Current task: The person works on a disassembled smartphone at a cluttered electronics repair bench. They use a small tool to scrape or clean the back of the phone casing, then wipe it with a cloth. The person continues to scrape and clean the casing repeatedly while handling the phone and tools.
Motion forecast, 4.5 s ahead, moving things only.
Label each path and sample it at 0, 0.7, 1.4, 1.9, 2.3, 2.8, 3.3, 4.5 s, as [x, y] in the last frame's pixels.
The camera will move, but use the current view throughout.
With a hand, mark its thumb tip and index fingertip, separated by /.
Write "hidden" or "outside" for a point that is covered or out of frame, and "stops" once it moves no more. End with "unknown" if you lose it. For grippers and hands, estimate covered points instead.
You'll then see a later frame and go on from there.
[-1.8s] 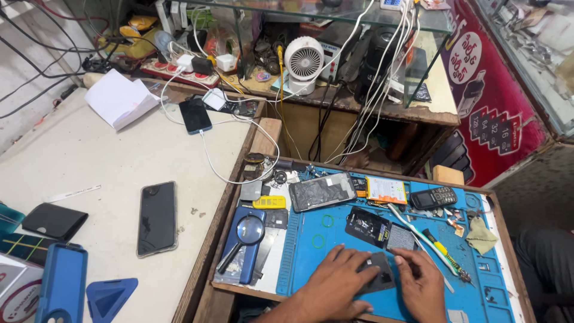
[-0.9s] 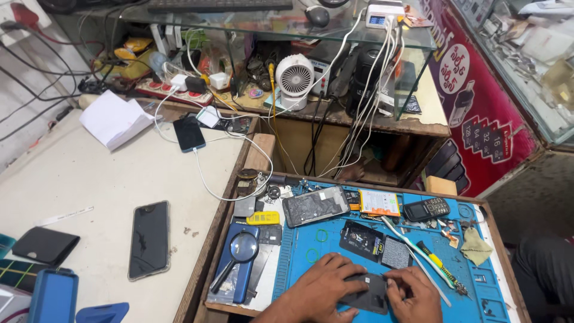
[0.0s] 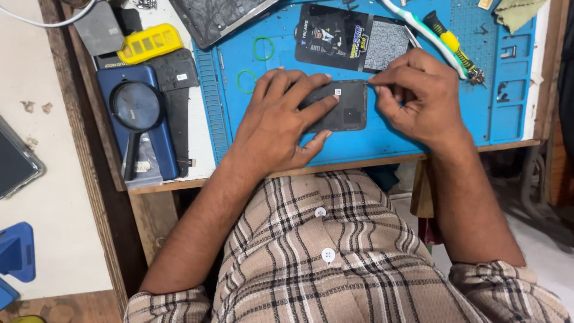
small thin metal scraping tool: [368, 83] [368, 85] [368, 90] [368, 93] [363, 99] hidden hidden [358, 92]
left hand: [325, 135]/[332, 102] [329, 134]/[333, 100] [330, 140]/[333, 104] [326, 136]/[334, 104] [323, 141]/[330, 107] [317, 133]/[324, 103] [317, 126]/[324, 96] [326, 141]/[327, 104]
right hand: [380, 89]/[375, 80] [379, 94]/[375, 87] [378, 99]/[374, 92] [377, 102]/[385, 96] [372, 107]/[370, 98] [367, 92]/[364, 83] [371, 89]/[370, 80] [366, 101]/[363, 90]

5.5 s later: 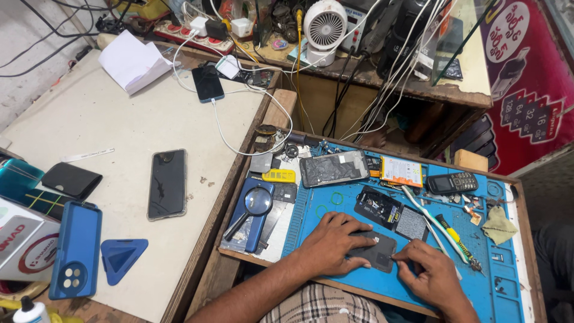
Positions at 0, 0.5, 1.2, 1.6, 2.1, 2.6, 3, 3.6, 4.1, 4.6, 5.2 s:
small thin metal scraping tool: [393, 257] [396, 250] [401, 247] [399, 241] [399, 244] [398, 239] [392, 250] [393, 249] [394, 245] stops
right hand: [399, 265]/[397, 256] [402, 259]/[400, 250] [406, 253]/[405, 245] [403, 250]/[401, 242] [403, 252]/[404, 244] [405, 247]/[403, 240] [398, 258]/[397, 250] [400, 254]/[399, 247] stops

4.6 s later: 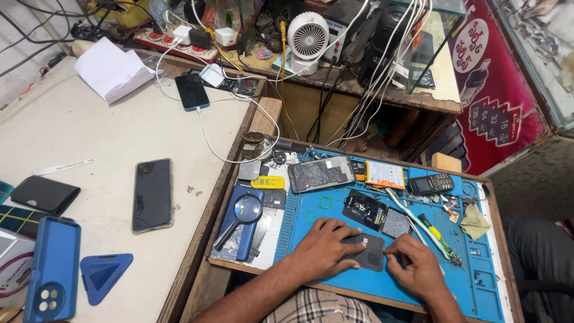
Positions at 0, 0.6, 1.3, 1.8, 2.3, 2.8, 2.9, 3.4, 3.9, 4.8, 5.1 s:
small thin metal scraping tool: [384, 250] [386, 250] [388, 251] [390, 249] [388, 249] [388, 249] [388, 245] [389, 247] [389, 256] [388, 252] [387, 263]
right hand: [391, 257]/[390, 249] [392, 255]/[391, 248] [393, 258]/[393, 250] [394, 255]/[394, 249] [395, 257]/[394, 249] [394, 255]/[392, 249] [393, 253]/[392, 246] [393, 254]/[393, 248] [394, 262]/[394, 253] [394, 261]/[392, 253] [392, 271]/[391, 263]

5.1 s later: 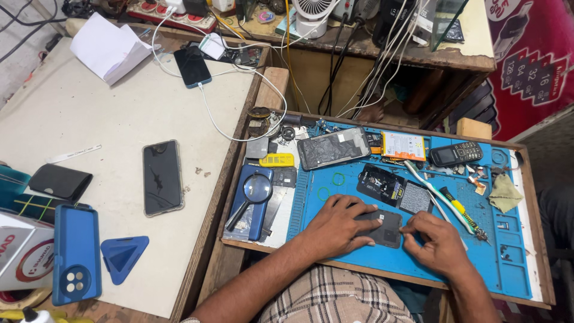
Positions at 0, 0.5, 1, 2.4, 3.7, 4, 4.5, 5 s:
dark gray flat phone panel: [372, 226] [372, 222] [372, 221] [374, 220] [371, 222] [368, 225] [353, 220] [353, 218]
small thin metal scraping tool: [401, 231] [403, 225] [400, 218] [405, 210] [408, 216] [411, 213] [409, 210] [408, 208]
left hand: [369, 247]/[376, 225] [368, 244]/[376, 223] [368, 243]/[374, 221] [369, 238]/[377, 218] [388, 213]/[384, 208] [388, 217]/[384, 197] [396, 247]/[401, 218] [398, 244]/[409, 223]
right hand: [406, 238]/[405, 230] [409, 233]/[410, 229] [407, 227]/[407, 222] [410, 216]/[410, 209] [409, 229]/[411, 222] [418, 219]/[420, 206] [415, 215]/[413, 203] [420, 213]/[416, 203]

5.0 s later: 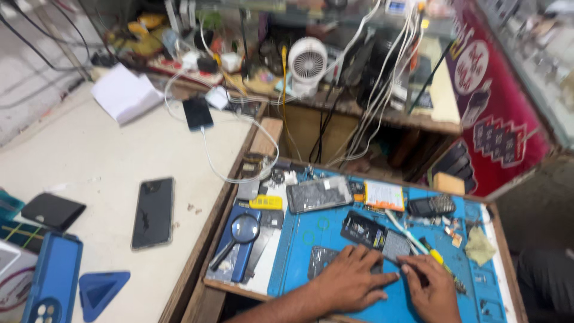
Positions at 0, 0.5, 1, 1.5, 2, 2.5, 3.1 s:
dark gray flat phone panel: [339, 269] [325, 264] [335, 266] [332, 268] [334, 264] [334, 268] [332, 278]
small thin metal scraping tool: [395, 261] [388, 260] [393, 256] [395, 260] [401, 260] [404, 273] [395, 270]
left hand: [384, 299]/[394, 276] [373, 273]/[386, 262] [379, 293]/[384, 260] [379, 298]/[390, 271] [378, 297]/[386, 270] [379, 292]/[389, 274] [379, 309]/[383, 281]
right hand: [406, 267]/[401, 257] [391, 259]/[391, 252] [404, 263]/[403, 256] [405, 263]/[404, 256] [407, 269]/[407, 258] [401, 279]/[401, 265] [407, 281]/[406, 273]

